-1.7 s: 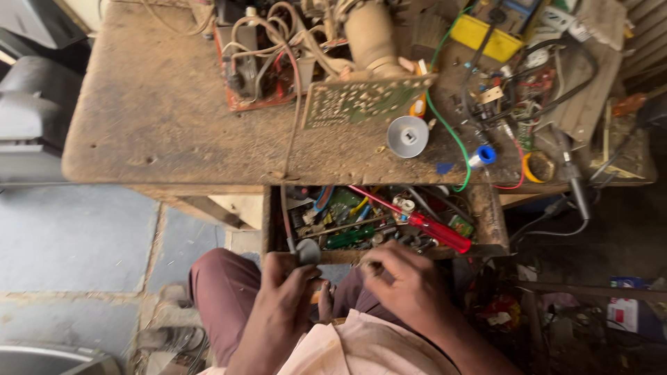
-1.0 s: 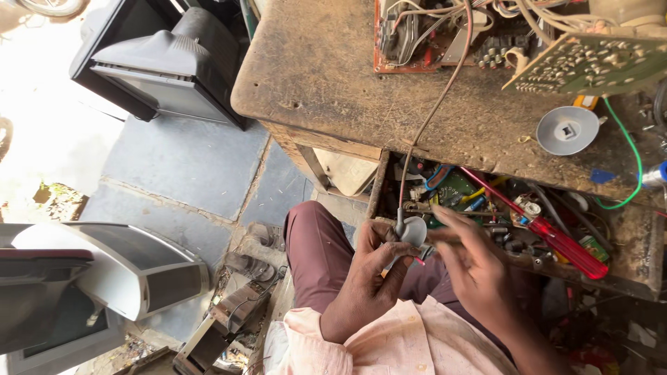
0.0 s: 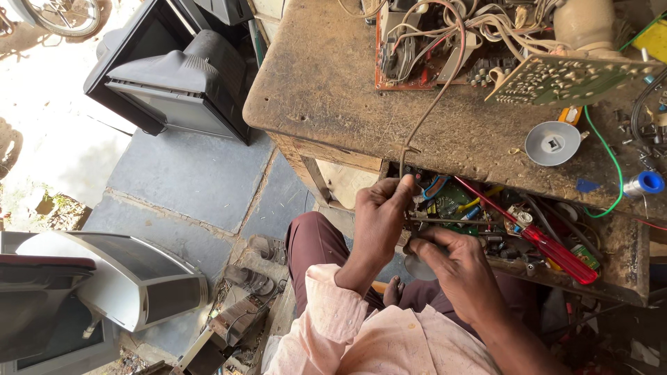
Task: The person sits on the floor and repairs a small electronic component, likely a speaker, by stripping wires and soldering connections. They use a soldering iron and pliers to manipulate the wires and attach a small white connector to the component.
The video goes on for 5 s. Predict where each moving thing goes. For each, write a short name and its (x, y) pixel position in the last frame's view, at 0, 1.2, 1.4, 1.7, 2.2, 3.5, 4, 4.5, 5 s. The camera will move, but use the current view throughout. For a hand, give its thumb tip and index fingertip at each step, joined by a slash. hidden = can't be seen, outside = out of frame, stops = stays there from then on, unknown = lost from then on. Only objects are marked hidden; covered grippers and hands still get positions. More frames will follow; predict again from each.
worn gray rubber anode cap: (419, 267) (510, 242) (537, 235) hidden hidden hidden hidden hidden hidden
light gray rubber anode cap: (552, 143) (552, 143) (552, 143) (552, 143) (566, 176) (355, 291) (331, 279) (335, 281) (338, 271)
dusty red high-voltage wire: (410, 143) (375, 150) (370, 151) (373, 154) (388, 143) (393, 150) (391, 157) (426, 165) (456, 165)
left hand: (410, 179)/(421, 194) (372, 249)/(364, 228) (353, 250)/(342, 228) (350, 253)/(324, 226) (375, 271)/(367, 250) (357, 285)/(361, 277) (322, 274)/(330, 262) (338, 278)/(337, 262) (342, 272)/(346, 250)
right hand: (419, 246)/(408, 248) (516, 253)/(522, 232) (542, 250)/(557, 234) (578, 212)/(606, 196) (586, 181)/(590, 182) (407, 251)/(401, 232) (369, 252)/(349, 244) (373, 259)/(362, 251) (388, 267)/(372, 254)

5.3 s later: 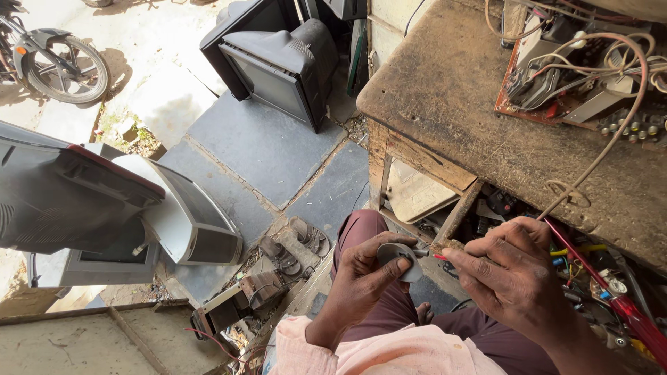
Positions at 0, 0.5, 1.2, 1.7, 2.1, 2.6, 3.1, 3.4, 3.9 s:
dusty red high-voltage wire: (571, 190) (567, 188) (561, 192) (556, 195) (556, 193) (560, 198) stops
left hand: (406, 261)/(415, 243) (406, 264)/(415, 246) (398, 262)/(405, 251) (427, 267)/(427, 255) (426, 275)/(426, 259) (409, 261)/(413, 245) stops

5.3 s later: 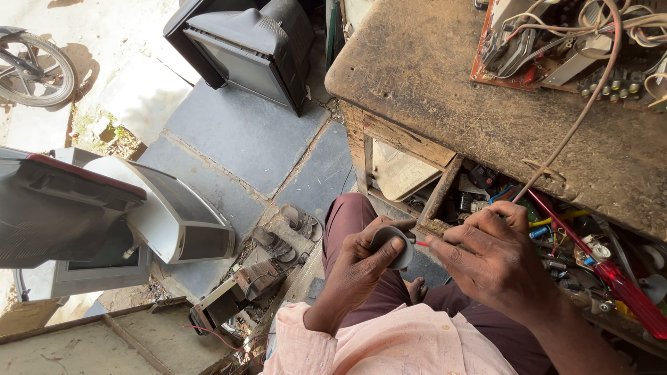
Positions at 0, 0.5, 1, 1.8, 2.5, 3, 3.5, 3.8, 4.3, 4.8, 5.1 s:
light gray rubber anode cap: (391, 247) (396, 249) (399, 250) (402, 250) (405, 252) (406, 249) (409, 249) (414, 250) (413, 240) (408, 243) (414, 241)
left hand: (399, 240)/(414, 228) (403, 238)/(416, 245) (405, 239)/(419, 243) (409, 242)/(416, 249) (410, 239)/(422, 248) (411, 240)/(422, 245) (415, 240)/(424, 241) (421, 244)/(427, 247) (412, 227)/(424, 236) (410, 235)/(422, 233) (416, 232)/(427, 230)
right hand: (435, 257)/(429, 242) (436, 256)/(430, 246) (436, 255)/(430, 242) (443, 255)/(430, 244) (441, 254)/(433, 244) (442, 257)/(436, 246) (442, 253)/(437, 243) (445, 251)/(438, 240) (445, 251)/(443, 234) (455, 250)/(446, 230) (447, 248)/(443, 234)

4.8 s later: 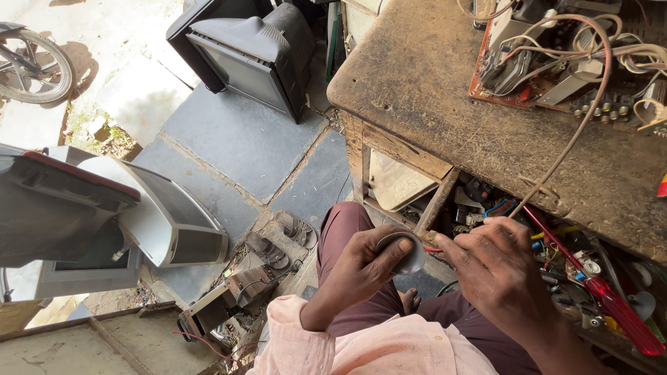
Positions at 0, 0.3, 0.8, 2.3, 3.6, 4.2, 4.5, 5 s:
light gray rubber anode cap: (404, 252) (410, 250) (415, 247) (449, 239) (467, 230) (458, 242) (448, 236) (446, 237)
dusty red high-voltage wire: (539, 186) (533, 190) (529, 188) (521, 175) (538, 186) (534, 187) (526, 186) (536, 191)
left hand: (407, 244)/(419, 242) (413, 241)/(423, 239) (419, 240)/(430, 243) (457, 256)/(443, 234) (455, 230)/(465, 239) (450, 208)/(463, 228) (456, 235)/(458, 233) (418, 197)/(444, 217)
right hand: (451, 260)/(442, 240) (442, 258)/(440, 244) (441, 255)/(440, 243) (462, 247)/(460, 229) (470, 253)/(477, 231) (456, 257)/(463, 257) (451, 262)/(455, 250) (458, 255)/(456, 240)

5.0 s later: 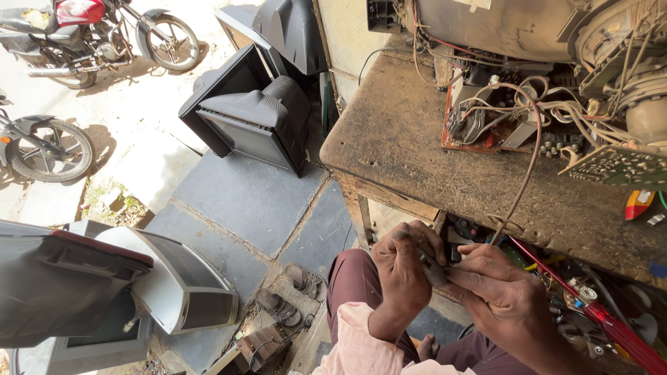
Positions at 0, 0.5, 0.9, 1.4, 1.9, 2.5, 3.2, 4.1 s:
light gray rubber anode cap: (432, 271) (435, 274) (440, 274) (432, 271) (446, 280) (448, 275) (476, 282) (476, 304)
dusty red high-voltage wire: (504, 222) (507, 230) (500, 229) (494, 224) (483, 230) (484, 229) (481, 196) (469, 196)
left hand: (400, 236)/(429, 252) (399, 233)/(432, 259) (407, 232)/(435, 257) (399, 242)/(427, 256) (423, 242)/(438, 261) (427, 234)/(441, 254) (495, 300)/(462, 272) (485, 313)/(487, 292)
right hand: (448, 287)/(442, 273) (445, 280)/(443, 271) (447, 278)/(446, 269) (445, 281)/(444, 267) (445, 275)/(441, 267) (448, 273)/(445, 267) (494, 301)/(510, 256) (500, 315)/(510, 303)

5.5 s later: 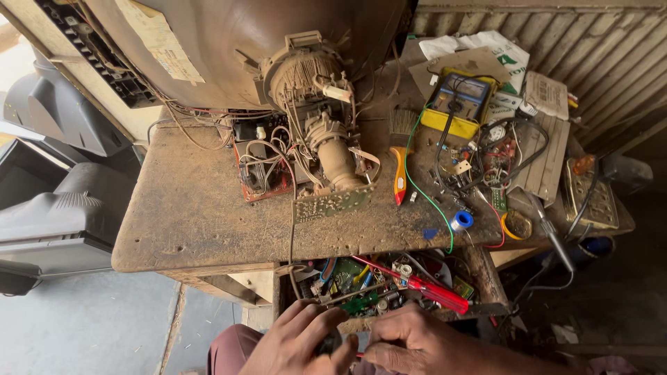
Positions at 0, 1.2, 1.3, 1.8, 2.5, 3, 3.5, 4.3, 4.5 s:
dusty red high-voltage wire: (292, 245) (296, 237) (296, 240) (288, 235) (293, 239) (290, 229) stops
small metal anode clip: (413, 197) (413, 197) (413, 197) (413, 197) (413, 197) (415, 187) (411, 187) (367, 288) (367, 290)
left hand: (344, 350)/(349, 333) (348, 353)/(358, 330) (351, 350)/(359, 331) (354, 332)/(361, 313) (360, 340)/(363, 324) (350, 328)/(345, 310) (352, 322)/(347, 309) stops
right hand: (369, 356)/(378, 354) (383, 326)/(395, 324) (382, 329)/(398, 325) (388, 307)/(387, 283) (387, 308)/(395, 300) (428, 190)/(417, 184) (418, 192)/(417, 181) (382, 285)/(371, 275) (378, 286)/(366, 275)

